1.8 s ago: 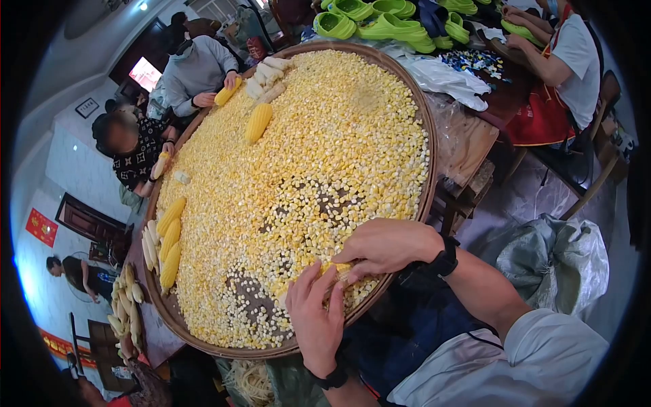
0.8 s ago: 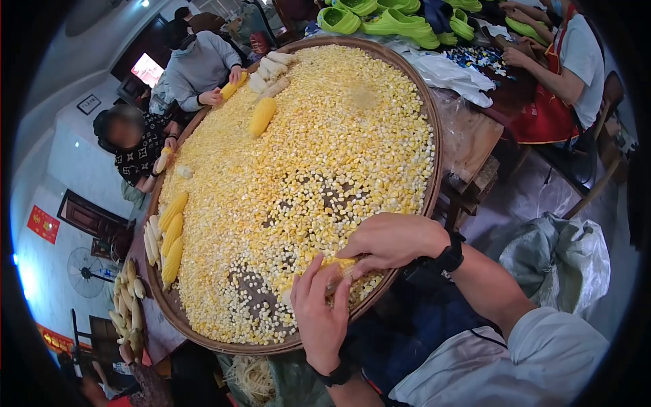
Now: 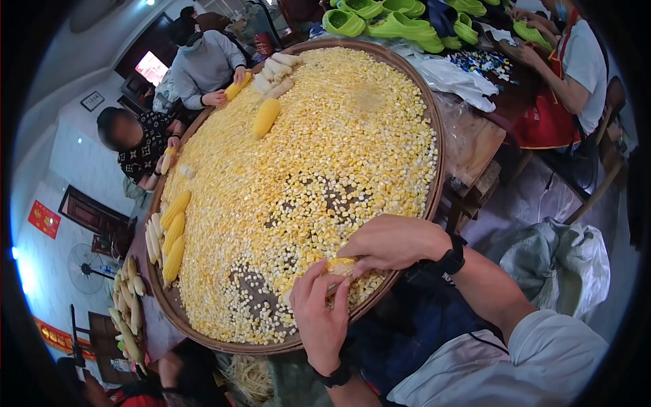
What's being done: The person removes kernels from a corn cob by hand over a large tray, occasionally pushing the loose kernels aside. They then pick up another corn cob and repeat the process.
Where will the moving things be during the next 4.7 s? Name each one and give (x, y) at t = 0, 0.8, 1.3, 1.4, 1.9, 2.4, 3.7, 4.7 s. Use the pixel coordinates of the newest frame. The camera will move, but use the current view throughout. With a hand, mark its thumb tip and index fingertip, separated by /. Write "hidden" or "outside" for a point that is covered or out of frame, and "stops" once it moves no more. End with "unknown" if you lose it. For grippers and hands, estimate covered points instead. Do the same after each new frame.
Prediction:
partly shelled yellow corn cob: (329, 274) (328, 273) (326, 283) (322, 283) (308, 288) stops
left hand: (343, 284)/(336, 272) (345, 282)/(335, 262) (350, 282)/(340, 267) (350, 281)/(339, 267) (338, 282)/(326, 273) (331, 284)/(323, 272) (338, 290)/(326, 279) (340, 288)/(331, 286)
right hand: (356, 276)/(356, 259) (359, 273)/(349, 259) (360, 280)/(345, 264) (359, 279)/(346, 265) (349, 282)/(329, 275) (346, 275)/(323, 267) (345, 280)/(336, 269) (345, 279)/(336, 268)

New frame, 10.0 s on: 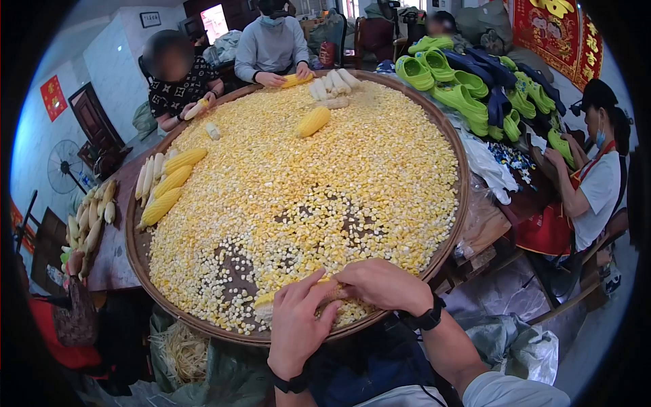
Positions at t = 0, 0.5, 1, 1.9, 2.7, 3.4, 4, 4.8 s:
left hand: (338, 305)/(334, 291) (334, 302)/(335, 288) (334, 305)/(333, 295) (335, 303)/(337, 288) (333, 306)/(334, 292) (332, 301)/(338, 284) (332, 302)/(327, 282) (326, 298)/(312, 280)
right hand: (343, 295)/(345, 286) (343, 296)/(341, 285) (344, 295)/(341, 284) (346, 293)/(348, 286) (346, 293)/(351, 285) (343, 297)/(351, 286) (343, 296)/(353, 285) (340, 293)/(336, 276)

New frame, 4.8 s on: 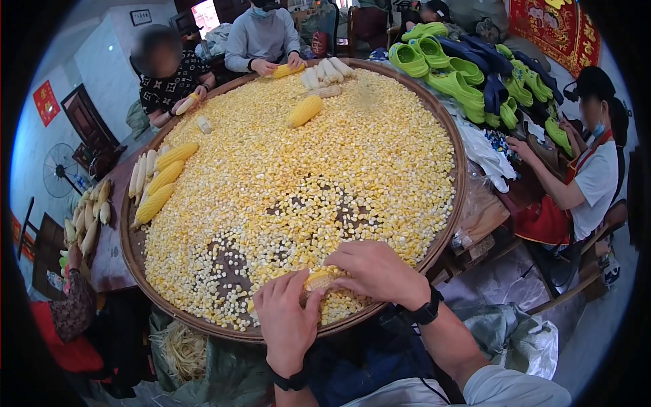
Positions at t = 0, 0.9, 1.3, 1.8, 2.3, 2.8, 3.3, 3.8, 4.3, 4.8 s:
right hand: (334, 286)/(330, 269) (339, 285)/(343, 279) (339, 286)/(344, 281) (331, 288)/(332, 272) (332, 291)/(333, 276) (333, 285)/(328, 270) (333, 287)/(329, 277) (333, 282)/(327, 273) (333, 291)/(328, 280) (334, 305)/(335, 298)

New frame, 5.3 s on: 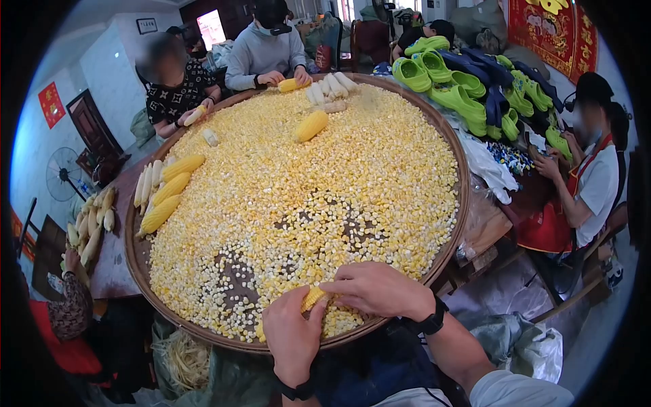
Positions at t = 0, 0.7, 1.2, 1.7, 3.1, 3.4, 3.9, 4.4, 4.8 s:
partly shelled yellow corn cob: (302, 304) (301, 304) (309, 291) (315, 293) stops
left hand: (324, 304)/(306, 291) (300, 319)/(278, 303) (293, 313)/(275, 295) (291, 314)/(274, 297) (288, 314)/(268, 297) (288, 315)/(264, 295) (289, 314)/(268, 299) (286, 313)/(261, 289) (289, 314)/(263, 288)
right hand: (339, 304)/(325, 288) (337, 303)/(323, 283) (344, 298)/(331, 270) (343, 300)/(333, 271) (341, 309)/(334, 282) stops

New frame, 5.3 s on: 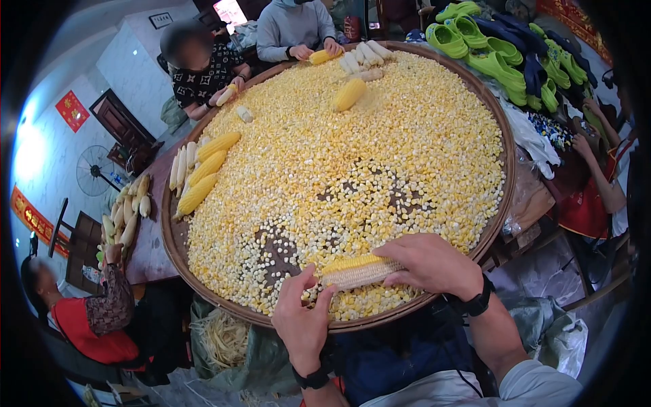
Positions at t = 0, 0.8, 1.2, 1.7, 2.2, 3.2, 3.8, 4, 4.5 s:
left hand: (328, 290)/(306, 266) (335, 293)/(314, 268) (334, 293)/(315, 268) (336, 294)/(314, 268) (336, 295)/(315, 269) (331, 293)/(313, 273) (333, 291)/(319, 276) (333, 291)/(317, 270) (329, 290)/(317, 285)

